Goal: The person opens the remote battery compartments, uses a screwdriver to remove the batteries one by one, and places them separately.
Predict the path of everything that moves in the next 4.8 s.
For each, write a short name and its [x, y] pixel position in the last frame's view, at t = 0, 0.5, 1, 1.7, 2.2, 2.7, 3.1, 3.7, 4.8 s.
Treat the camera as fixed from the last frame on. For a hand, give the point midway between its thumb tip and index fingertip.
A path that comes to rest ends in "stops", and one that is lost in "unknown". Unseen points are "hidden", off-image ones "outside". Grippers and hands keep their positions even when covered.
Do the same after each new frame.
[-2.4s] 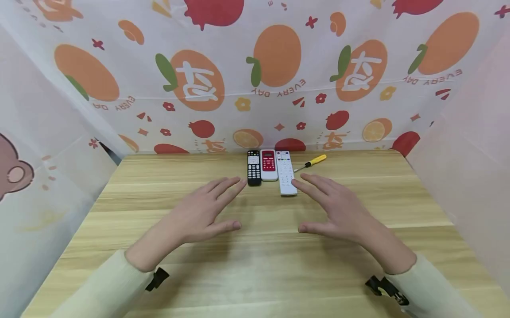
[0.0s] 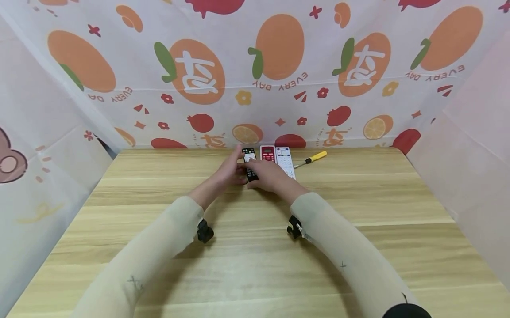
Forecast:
black remote control: [250, 164] [248, 165] [265, 165] [265, 178] [264, 184] [263, 189] [261, 187] [261, 189] [262, 192]
black battery cover: hidden hidden hidden hidden hidden hidden hidden [288, 165] [309, 188]
left hand: [228, 150] [236, 154] [247, 153] [253, 184] [254, 191] [255, 192] [254, 192] [254, 190] [254, 196]
right hand: [228, 176] [236, 170] [256, 156] [254, 172] [255, 179] [256, 183] [257, 182] [273, 164] [297, 191]

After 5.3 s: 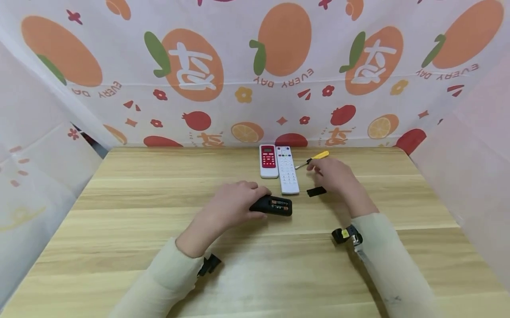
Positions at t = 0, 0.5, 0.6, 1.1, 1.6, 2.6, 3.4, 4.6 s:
black remote control: [264, 204] [269, 213] [269, 214] stops
yellow-handled screwdriver: [313, 160] [308, 161] [309, 162] [315, 166] [317, 164] [307, 194] [289, 205] [288, 221]
black and gold battery: [280, 203] [285, 212] [284, 213] [282, 217] [284, 216] [284, 214] hidden hidden
black and gold battery: [280, 208] [286, 216] [285, 217] [282, 222] [284, 220] [283, 219] hidden hidden
left hand: [255, 208] [259, 216] [258, 217] [256, 220] stops
right hand: [299, 172] [299, 157] [299, 159] [308, 164] [306, 163] [283, 200] [270, 219] [276, 228]

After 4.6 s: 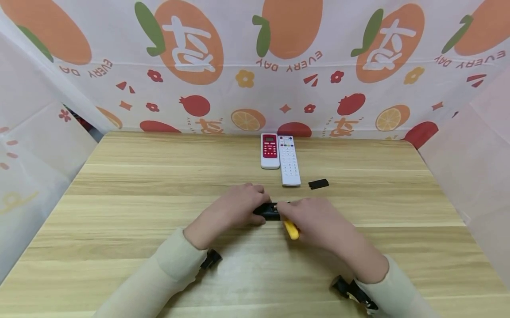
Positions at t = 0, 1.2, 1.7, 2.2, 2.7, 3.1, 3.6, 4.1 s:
yellow-handled screwdriver: [288, 225] [299, 209] [300, 211] [298, 205] [297, 206] [298, 214] stops
right hand: [275, 223] [279, 216] [280, 218] [276, 213] [275, 213] [279, 219] stops

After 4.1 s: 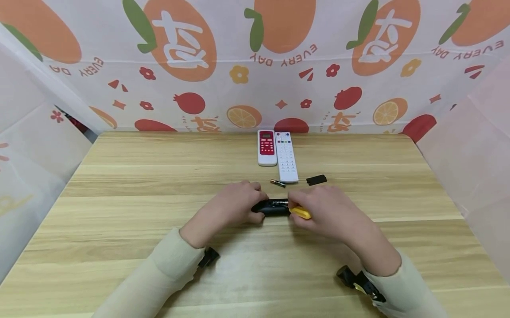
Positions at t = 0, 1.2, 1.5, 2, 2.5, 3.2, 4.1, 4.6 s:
black remote control: [266, 207] [266, 206] [265, 208] [267, 216] [253, 196] [240, 159] [234, 159] [234, 156]
yellow-handled screwdriver: [296, 210] [296, 206] [297, 205] [314, 188] [328, 177] [337, 181] [347, 179] [349, 186]
black and gold battery: [279, 202] [277, 187] stops
left hand: [250, 211] [251, 211] [250, 212] [250, 218] [234, 193] [227, 162] [220, 157] [234, 153]
right hand: [279, 215] [276, 210] [278, 209] [294, 192] [308, 169] [313, 157] [319, 152] [321, 162]

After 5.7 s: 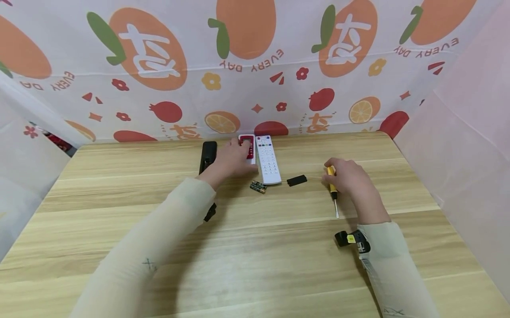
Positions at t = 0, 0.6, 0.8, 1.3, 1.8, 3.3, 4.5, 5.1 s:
red and white remote control: [248, 150] [244, 151] [243, 150] [238, 146] [248, 146] [268, 173] [257, 186] [255, 186]
white battery cover: hidden hidden hidden hidden [241, 163] [291, 170] [279, 183] [281, 183]
left hand: [240, 156] [240, 159] [238, 157] [226, 138] [225, 143] [258, 184] [257, 187] [255, 187]
right hand: [312, 173] [311, 175] [311, 174] [311, 171] [298, 162] [273, 158] [255, 174] [256, 175]

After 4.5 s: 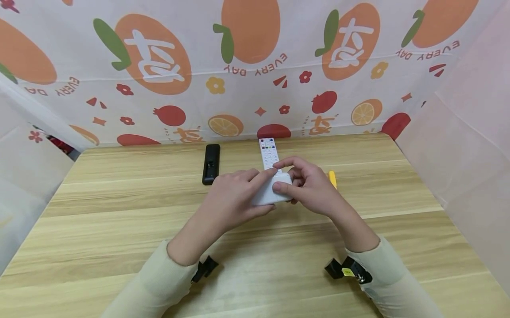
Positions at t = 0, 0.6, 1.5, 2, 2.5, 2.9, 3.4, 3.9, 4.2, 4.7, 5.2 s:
red and white remote control: [264, 190] [262, 190] [257, 195] [256, 199] [257, 206] [250, 222] [249, 222] [247, 226] [247, 226] [247, 225] [241, 236]
yellow-handled screwdriver: [333, 183] [333, 183] [333, 183] [333, 183] [333, 183] [330, 193] [333, 191] [262, 186] [238, 195] [227, 202] [222, 223]
white battery cover: [284, 185] [286, 185] [313, 168] [312, 188] stops
left hand: [262, 190] [261, 190] [255, 196] [254, 201] [256, 209] [246, 226] [239, 225] stops
right hand: [261, 177] [261, 178] [292, 171] [297, 191] [303, 179] [316, 172] [317, 171] [274, 161] [258, 173] [245, 190] [231, 217]

